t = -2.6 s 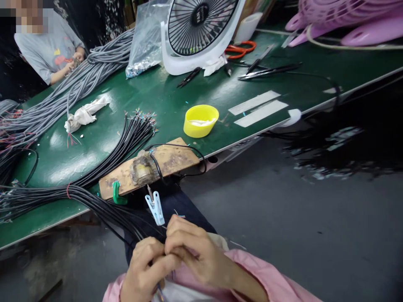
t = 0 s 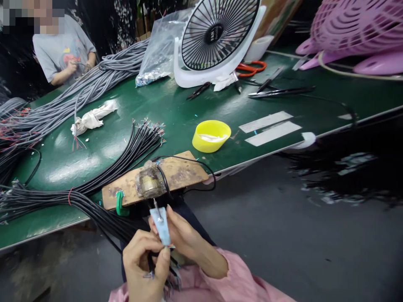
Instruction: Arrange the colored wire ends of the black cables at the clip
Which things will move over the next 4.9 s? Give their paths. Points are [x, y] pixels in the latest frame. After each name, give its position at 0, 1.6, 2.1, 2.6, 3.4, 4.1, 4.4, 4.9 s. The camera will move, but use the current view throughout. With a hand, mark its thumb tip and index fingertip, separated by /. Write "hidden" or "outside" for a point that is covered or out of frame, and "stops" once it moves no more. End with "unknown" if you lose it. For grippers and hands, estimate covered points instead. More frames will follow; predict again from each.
bunch of black cables with colored wire ends: [156, 260] hidden hidden [129, 251] [156, 257] [154, 275] [153, 273] [152, 273]

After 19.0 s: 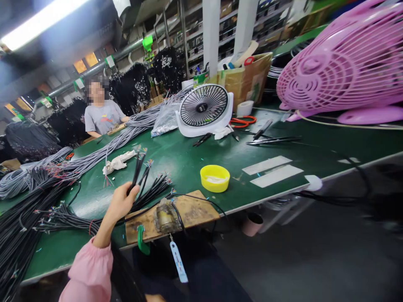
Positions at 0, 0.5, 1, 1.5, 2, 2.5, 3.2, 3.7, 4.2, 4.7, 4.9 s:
bunch of black cables with colored wire ends: [136, 180] [157, 233] outside outside outside outside outside outside outside outside outside
left hand: [139, 185]/[133, 196] [155, 229]/[166, 229] outside [178, 299]/[187, 295] [179, 294]/[187, 297] [180, 291]/[185, 293] [184, 296]/outside [190, 297]/outside [187, 285]/outside [188, 298]/outside outside

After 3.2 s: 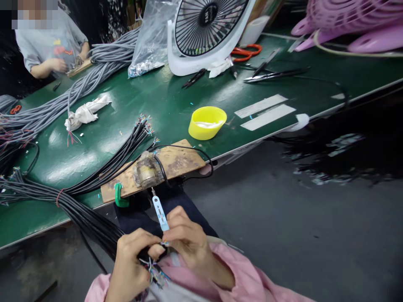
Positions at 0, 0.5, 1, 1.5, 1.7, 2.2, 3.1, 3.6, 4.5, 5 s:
bunch of black cables with colored wire ends: [149, 256] [149, 257] [149, 257] [151, 259] [150, 260] [150, 261] [151, 266] [155, 254] [153, 250] [154, 254]
left hand: [162, 242]/[165, 249] [168, 242]/[159, 254] [167, 238]/[162, 254] [165, 243]/[161, 256] [168, 251]/[161, 256] [167, 253]/[164, 256] [166, 258]/[175, 255] [173, 241]/[166, 250] [164, 230]/[160, 245] [170, 234]/[165, 245]
right hand: [168, 240]/[163, 247] [164, 208]/[167, 218] [174, 218]/[175, 235] [179, 246]/[173, 248] [177, 244]/[168, 244] [169, 250]/[163, 246] [171, 245]/[171, 251] [170, 232]/[176, 234] [161, 194]/[158, 217] [172, 202]/[163, 217]

